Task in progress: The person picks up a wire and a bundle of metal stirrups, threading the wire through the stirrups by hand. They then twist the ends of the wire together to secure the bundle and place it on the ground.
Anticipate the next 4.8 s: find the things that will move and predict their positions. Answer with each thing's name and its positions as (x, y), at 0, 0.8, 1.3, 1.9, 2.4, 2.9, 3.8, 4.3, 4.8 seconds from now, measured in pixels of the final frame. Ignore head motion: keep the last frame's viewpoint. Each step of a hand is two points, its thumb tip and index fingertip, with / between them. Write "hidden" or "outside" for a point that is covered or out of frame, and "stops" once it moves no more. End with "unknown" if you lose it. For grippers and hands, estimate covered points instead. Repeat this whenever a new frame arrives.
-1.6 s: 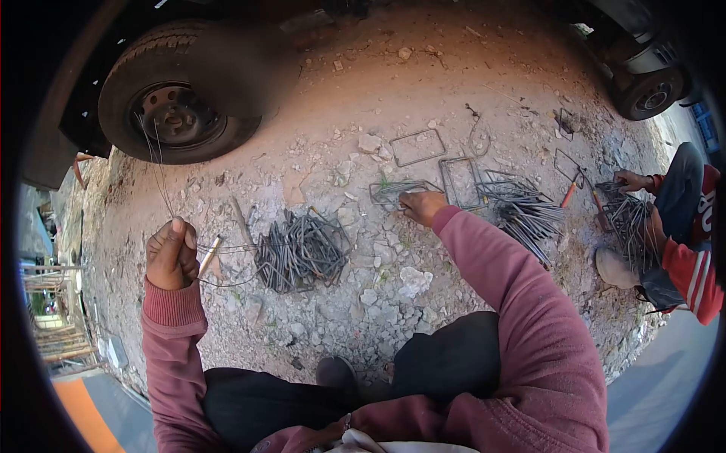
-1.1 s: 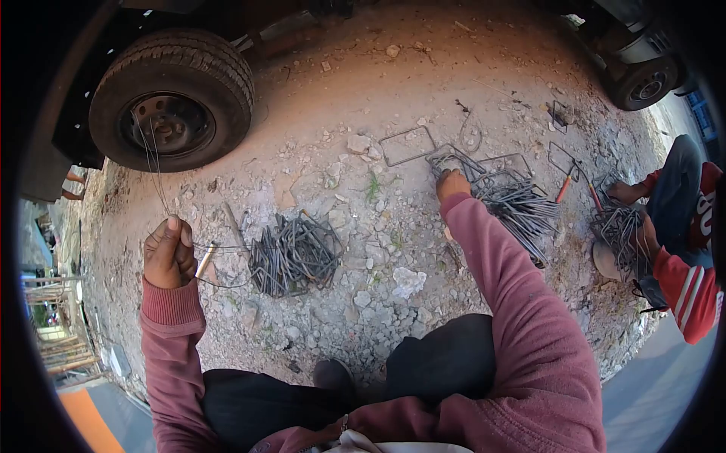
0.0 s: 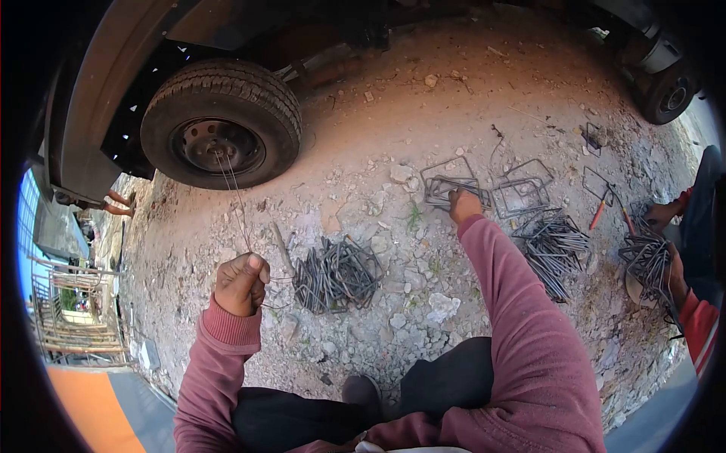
thin tie wire: (251, 256) (345, 245) (434, 286) (438, 283) (418, 273) (352, 288) (377, 267) (410, 279) (448, 289)
handful of metal stirrups: (456, 194) (472, 219) (525, 198) (473, 232) (421, 285) (380, 310) (420, 304) (420, 304) hidden
handful of metal stirrups: (551, 260) (551, 260) (551, 260) (551, 260) (551, 260) (548, 265) (543, 272) (521, 308) (516, 260)
left hand: (252, 253)/(263, 279) (346, 250)/(352, 271) (431, 294)/(414, 298) (431, 293)/(420, 297) (410, 287)/(425, 282) (315, 276)/(329, 267) (376, 270)/(376, 287) (404, 286)/(399, 300) (439, 295)/(428, 302)
right hand: (456, 202)/(454, 195) (467, 227)/(477, 215) (516, 211)/(528, 199) (480, 260)/(487, 234) (437, 278)/(432, 279) (379, 279)/(390, 286) (542, 305)/(572, 288) (530, 316)/(531, 316) (517, 300)/(527, 272)

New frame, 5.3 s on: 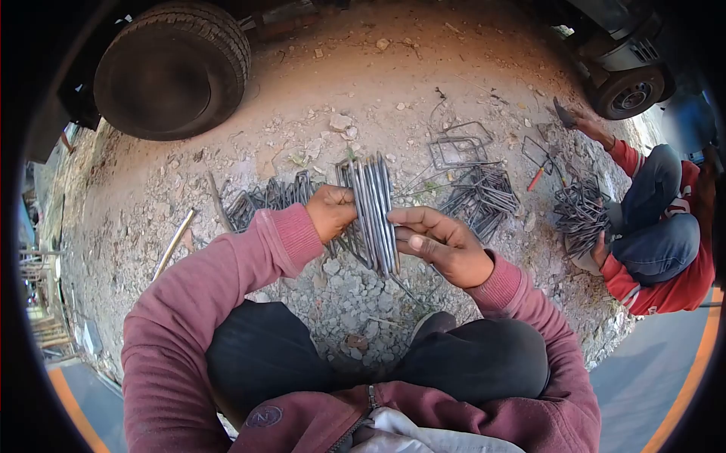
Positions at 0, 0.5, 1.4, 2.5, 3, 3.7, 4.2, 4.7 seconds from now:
thin tie wire: (391, 197) (338, 193) (290, 171) (312, 158) (309, 162) (391, 195) (362, 195) (353, 198)
handful of metal stirrups: (372, 215) (356, 240) stops
handful of metal stirrups: (490, 190) (490, 190) (490, 190) (490, 190) (493, 180) (460, 143) (377, 203) (378, 216)
left hand: (369, 207)/(374, 218) (324, 206)/(327, 202) (292, 174)/(297, 194) (314, 160)/(319, 184) (315, 166)/(320, 188) (389, 206)/(378, 222) (370, 202)/(385, 200) (364, 218)/(376, 217)
right hand: (410, 238)/(397, 204) (357, 176)/(349, 177) (454, 253)/(456, 255) (547, 148)/(548, 149) (496, 191)/(500, 185) (473, 156)/(471, 146) (384, 232)/(377, 195) (385, 202)/(382, 192)

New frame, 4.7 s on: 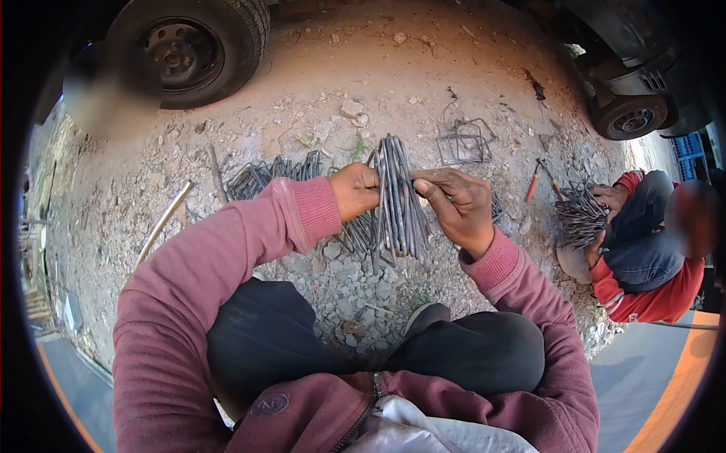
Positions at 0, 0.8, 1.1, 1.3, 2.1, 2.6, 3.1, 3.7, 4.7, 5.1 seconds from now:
thin tie wire: (383, 178) (240, 141) (341, 136) (324, 129) (324, 133) (330, 146) (323, 136) (322, 145) (328, 142) (329, 142)
handful of metal stirrups: (396, 200) (370, 187) stops
handful of metal stirrups: (474, 210) (474, 210) (471, 209) (474, 206) (542, 185) (515, 179) (518, 186) (472, 209) (517, 211) (474, 227)
left hand: (387, 200)/(399, 201) (183, 86)/(194, 110) (349, 119)/(334, 154) (321, 111)/(312, 148) (320, 112)/(313, 147) (323, 120)/(318, 155) (315, 117)/(309, 152) (317, 117)/(310, 153) (320, 118)/(315, 153) (323, 121)/(316, 154)
right hand: (420, 184)/(418, 174) (498, 182)/(509, 180) (469, 199)/(471, 210) (482, 199)/(479, 197) (530, 196)/(537, 193) (507, 192)/(508, 191) (536, 185)/(530, 190) (476, 222)/(477, 210) (527, 212)/(522, 212) (464, 252)/(477, 232)

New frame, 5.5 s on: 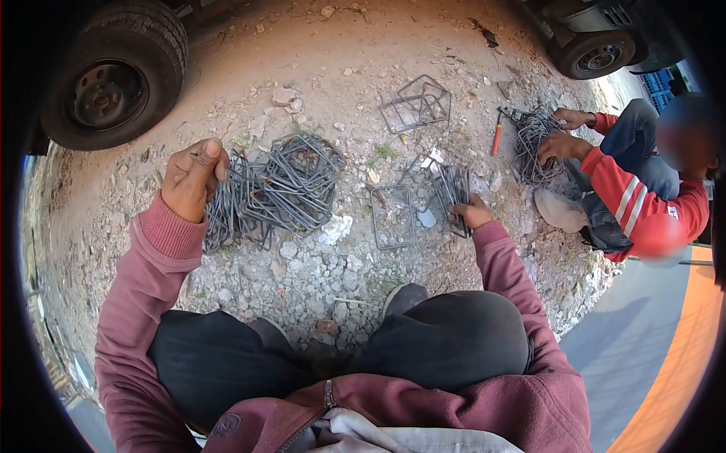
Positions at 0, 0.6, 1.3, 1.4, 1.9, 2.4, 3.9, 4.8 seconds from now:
thin tie wire: (223, 153) (283, 115) (258, 120) (288, 116) (283, 153) (260, 125) (260, 156) (254, 144)
handful of metal stirrups: (454, 199) (417, 76) (361, 127) (362, 130) (324, 180) (318, 169) stops
handful of metal stirrups: hidden hidden hidden hidden hidden hidden (454, 168) (426, 115)
left hand: (212, 137)/(217, 176) (282, 143)/(289, 133) (255, 137)/(272, 131) (257, 139)/(275, 132) (236, 149)/(249, 151) (257, 142)/(270, 149) (247, 154)/(259, 159) (244, 137)/(256, 145)
right hand: (450, 204)/(452, 204) (299, 63)/(316, 70) (303, 144)/(271, 125) (308, 145)/(287, 135) (329, 122)/(327, 118) (284, 110)/(284, 95) (460, 154)/(459, 160) (428, 130)/(427, 118)

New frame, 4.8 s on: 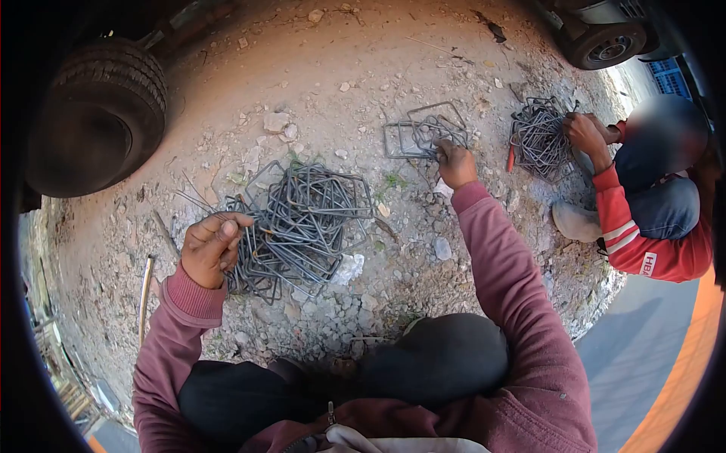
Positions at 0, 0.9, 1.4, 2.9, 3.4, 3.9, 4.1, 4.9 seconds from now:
thin tie wire: (244, 224) (249, 217) (251, 220) (282, 226) (266, 219) (270, 210) (248, 229) hidden
large bundle of metal stirrups: (284, 236) (284, 236) (284, 236) (284, 236) (284, 236) (284, 236) (284, 236) (228, 330)
handful of metal stirrups: (437, 138) (469, 155) (480, 122) (361, 212) (244, 250) (285, 242) (284, 244) hidden
left hand: (231, 221)/(247, 222) (232, 215)/(248, 218) (241, 217)/(255, 220) (279, 244)/(283, 232) (280, 228)/(285, 219) (277, 228)/(281, 216) (198, 249)/(208, 235) unknown
right hand: (441, 156)/(439, 142) (475, 155)/(478, 155) (483, 134)/(484, 126) (364, 188)/(373, 186) (265, 279)/(266, 257) (265, 216)/(269, 218) (323, 158)/(314, 167) unknown

